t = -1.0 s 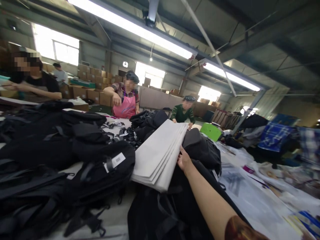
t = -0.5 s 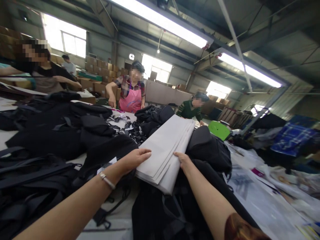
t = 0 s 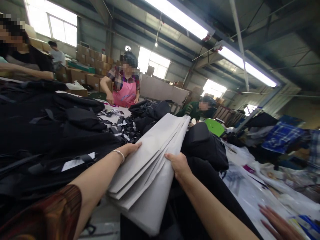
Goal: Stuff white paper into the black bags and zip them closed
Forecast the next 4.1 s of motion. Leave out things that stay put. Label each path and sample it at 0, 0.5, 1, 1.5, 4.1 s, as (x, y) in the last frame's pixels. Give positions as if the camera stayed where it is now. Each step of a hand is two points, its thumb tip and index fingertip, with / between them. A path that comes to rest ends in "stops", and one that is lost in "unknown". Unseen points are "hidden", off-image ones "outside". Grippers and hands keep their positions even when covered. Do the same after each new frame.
stack of white paper sheets: (150, 167) (149, 185) hidden hidden hidden
left hand: (140, 144)/(136, 147) (119, 168)/(117, 174) unknown
right hand: (166, 154)/(168, 151) (167, 189)/(169, 177) unknown

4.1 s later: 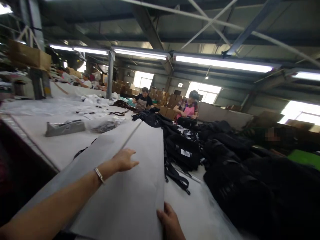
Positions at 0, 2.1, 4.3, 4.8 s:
stack of white paper sheets: (118, 180) (112, 174) (117, 164) (121, 161)
left hand: (137, 163)/(135, 153) (111, 142)/(109, 136) (120, 182)/(116, 173) unknown
right hand: (160, 212)/(156, 202) (163, 211)/(159, 201) (163, 188)/(165, 177) (186, 155)/(183, 157)

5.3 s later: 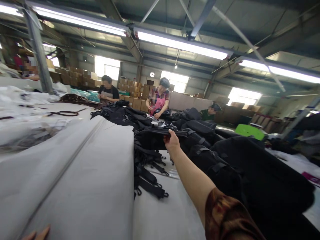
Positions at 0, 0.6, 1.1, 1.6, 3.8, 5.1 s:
black zippered bag with white tag: (155, 139) outside outside outside outside outside
right hand: (170, 130)/(168, 132) (199, 184)/(205, 201) outside (207, 232)/(184, 226) (263, 236)/(260, 237) outside/(195, 231)

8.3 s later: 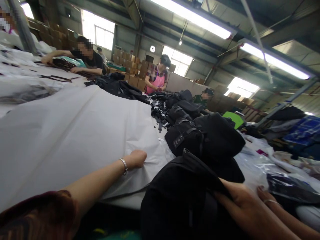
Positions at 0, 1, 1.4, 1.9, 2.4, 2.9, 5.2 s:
black zippered bag with white tag: (190, 203) (172, 178) (182, 179) (191, 181) (190, 181) (186, 180) (165, 134)
single white paper sheet: hidden (80, 146) (91, 141) (93, 145) (90, 140) (87, 142) (90, 138)
right hand: (210, 189)/(200, 187) (184, 154)/(183, 162) (193, 157)/(193, 165) (198, 154)/(197, 159) (198, 155)/(194, 156) (194, 156)/(192, 159) (123, 133)/(125, 138)

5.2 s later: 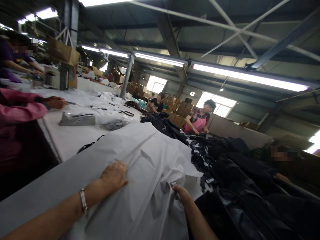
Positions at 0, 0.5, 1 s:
single white paper sheet: (142, 177) (148, 180) (167, 195)
left hand: (126, 177)/(127, 168) (164, 225)/(165, 221) (168, 222)/(169, 215)
right hand: (170, 180)/(170, 187) (161, 192)/(160, 186) (171, 200)/(164, 192)

